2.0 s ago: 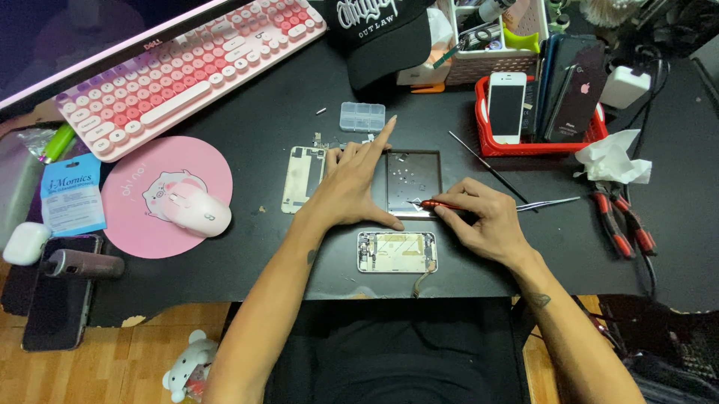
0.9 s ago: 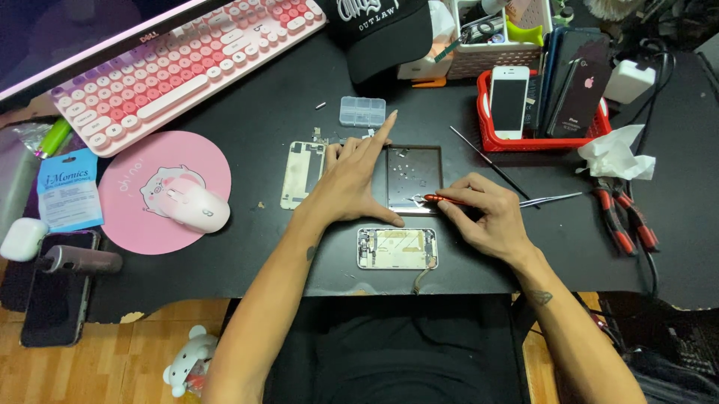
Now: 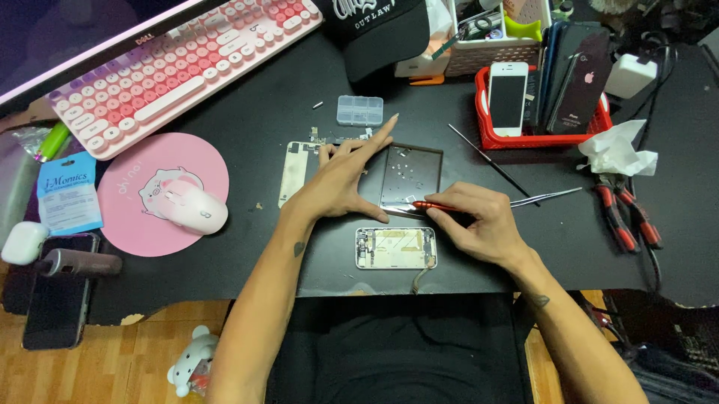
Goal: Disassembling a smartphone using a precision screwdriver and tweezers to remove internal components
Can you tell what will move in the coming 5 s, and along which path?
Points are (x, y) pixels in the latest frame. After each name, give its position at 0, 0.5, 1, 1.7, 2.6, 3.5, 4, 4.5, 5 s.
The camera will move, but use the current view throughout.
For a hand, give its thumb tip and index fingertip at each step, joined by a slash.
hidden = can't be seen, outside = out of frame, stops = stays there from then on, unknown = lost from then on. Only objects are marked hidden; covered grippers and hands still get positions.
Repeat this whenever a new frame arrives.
red precision screwdriver: (438, 206) (454, 194) (441, 191) (436, 197) (435, 200) (440, 205) (451, 206) (473, 191) (482, 200)
left hand: (390, 230)/(390, 121) (390, 230)/(390, 122) (388, 230)/(389, 121) (388, 230)/(387, 120) (388, 229)/(387, 121) (398, 230)/(388, 119) (403, 233)/(387, 124) (400, 232)/(392, 156) (408, 229)/(395, 152)
right hand: (428, 208)/(424, 202) (443, 192)/(443, 182) (431, 189)/(428, 184) (427, 197)/(423, 192) (428, 200)/(423, 196) (432, 201)/(431, 196) (440, 201)/(441, 201) (463, 191)/(469, 181) (472, 203)/(477, 195)

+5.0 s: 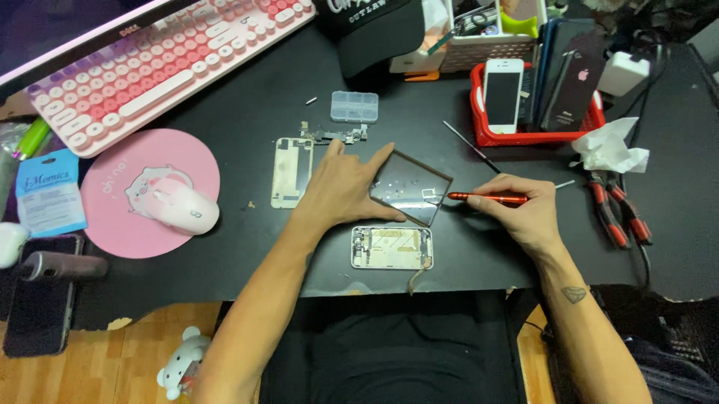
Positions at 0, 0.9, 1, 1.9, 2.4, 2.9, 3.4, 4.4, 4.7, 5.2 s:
red precision screwdriver: (477, 198) (469, 199) (469, 200) (466, 202) (466, 203) (466, 202) (467, 201) (455, 199) (443, 201) (442, 201)
left hand: (404, 227)/(391, 149) (409, 227)/(365, 158) stops
right hand: (467, 200)/(472, 192) (459, 202)/(461, 197) (459, 201)/(463, 196) (454, 204)/(457, 198) (454, 205)/(458, 199) (456, 205)/(459, 199) (458, 203)/(460, 197) (448, 200)/(450, 194) (433, 203)/(435, 197) (433, 201)/(433, 196)

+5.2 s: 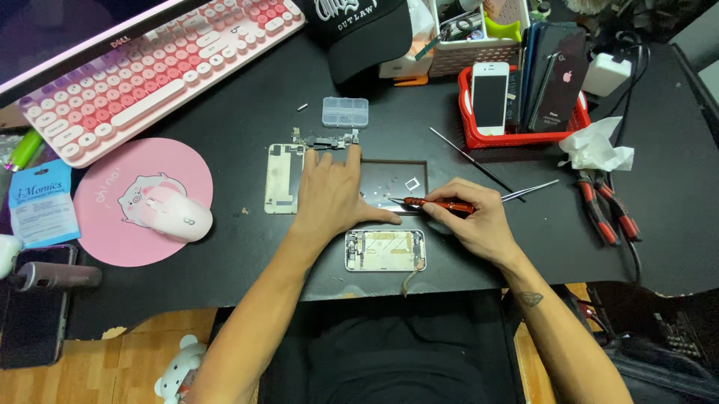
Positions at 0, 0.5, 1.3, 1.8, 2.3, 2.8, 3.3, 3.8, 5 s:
red precision screwdriver: (433, 203) (436, 203) (436, 204) (441, 206) (432, 234) (429, 236) (429, 236) (428, 239) (440, 249)
left hand: (402, 228)/(355, 164) (401, 228)/(356, 164) (401, 228)/(356, 164) (402, 236)/(376, 162) (385, 246)/(368, 219) (382, 243)/(365, 225) (381, 243)/(365, 227) (379, 244)/(365, 227) (389, 239)/(371, 231)
right hand: (424, 204)/(424, 198) (426, 204)/(428, 199) (427, 205)/(428, 200) (432, 207)/(435, 203) (422, 236)/(424, 233) (421, 238)/(422, 234) (422, 241)/(421, 236) (420, 242)/(419, 236) (430, 248)/(428, 248)

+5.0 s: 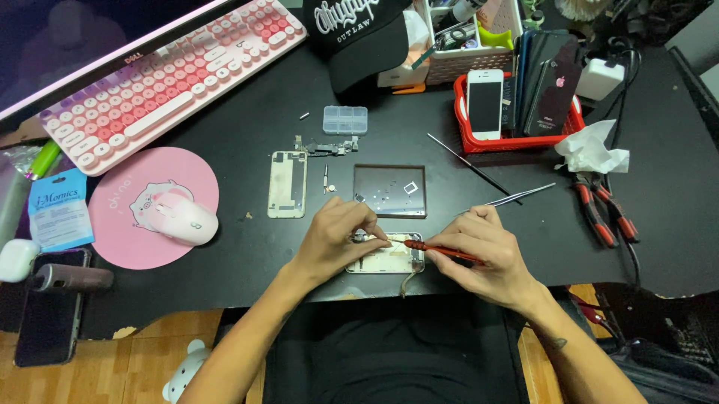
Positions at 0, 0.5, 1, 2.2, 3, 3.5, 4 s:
red precision screwdriver: (436, 249) (435, 253) (435, 252) (438, 244) (441, 245) (450, 240) (446, 242)
left hand: (388, 241)/(370, 233) (389, 241)/(370, 238) (392, 243)/(366, 236) (395, 239)/(360, 238) (393, 251)/(387, 243) (394, 248)/(390, 239) (392, 255)/(385, 231)
right hand: (426, 249)/(424, 248) (425, 251)/(423, 250) (427, 249)/(424, 249) (430, 242)/(428, 240) (432, 246)/(428, 243) (443, 241)/(441, 239) (438, 245)/(434, 244)

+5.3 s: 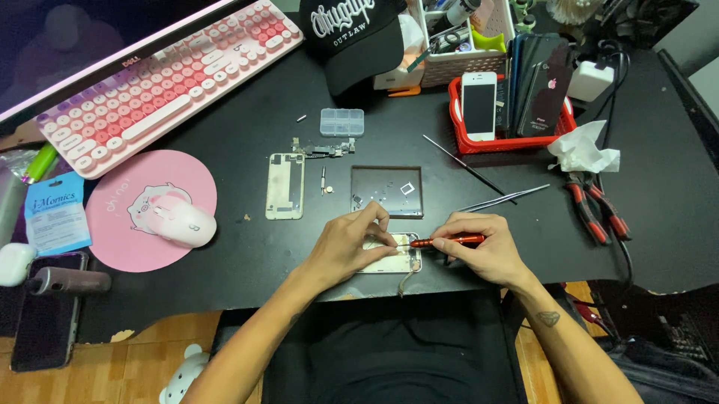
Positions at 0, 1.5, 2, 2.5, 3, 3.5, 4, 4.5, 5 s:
red precision screwdriver: (442, 241) (442, 242) (441, 243) (442, 249) (441, 250) (440, 244) (440, 244) (435, 245) (412, 249)
left hand: (394, 255)/(382, 234) (396, 254)/(380, 235) (393, 252)/(379, 238) (394, 241)/(377, 246) (392, 240)/(376, 245) (389, 239)/(378, 243) (392, 240)/(384, 241) (398, 289)/(373, 220) (368, 283)/(341, 237)
right hand: (432, 244)/(430, 243) (432, 244)/(430, 244) (430, 247)/(431, 244) (433, 248)/(432, 250) (434, 249)/(431, 249) (432, 245)/(431, 245) (431, 246)/(430, 246) (428, 248)/(427, 245) (404, 248)/(403, 245)

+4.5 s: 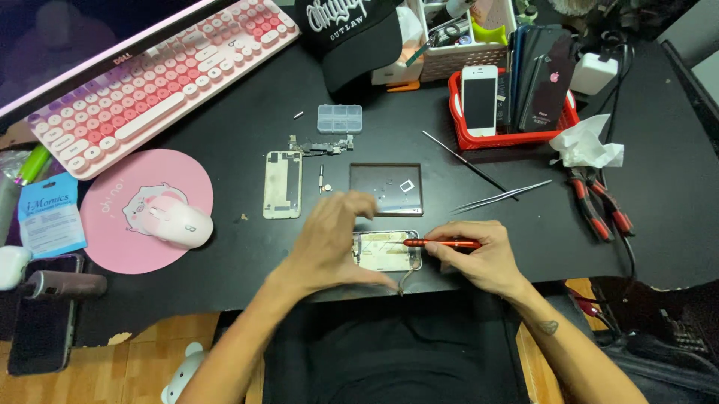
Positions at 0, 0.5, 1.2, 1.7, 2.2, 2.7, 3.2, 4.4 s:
red precision screwdriver: (435, 244) (411, 247) (389, 252) (385, 251) (384, 250) stops
left hand: (397, 289)/(371, 219) (367, 283)/(338, 236) (367, 284)/(335, 223) (366, 284)/(335, 216) stops
right hand: (428, 246)/(426, 243) (403, 247)/(401, 244) (386, 253)/(383, 254) (384, 255)/(382, 252) (383, 254)/(381, 251) (382, 253)/(380, 252) (383, 250)/(379, 245) (374, 250)/(372, 244)

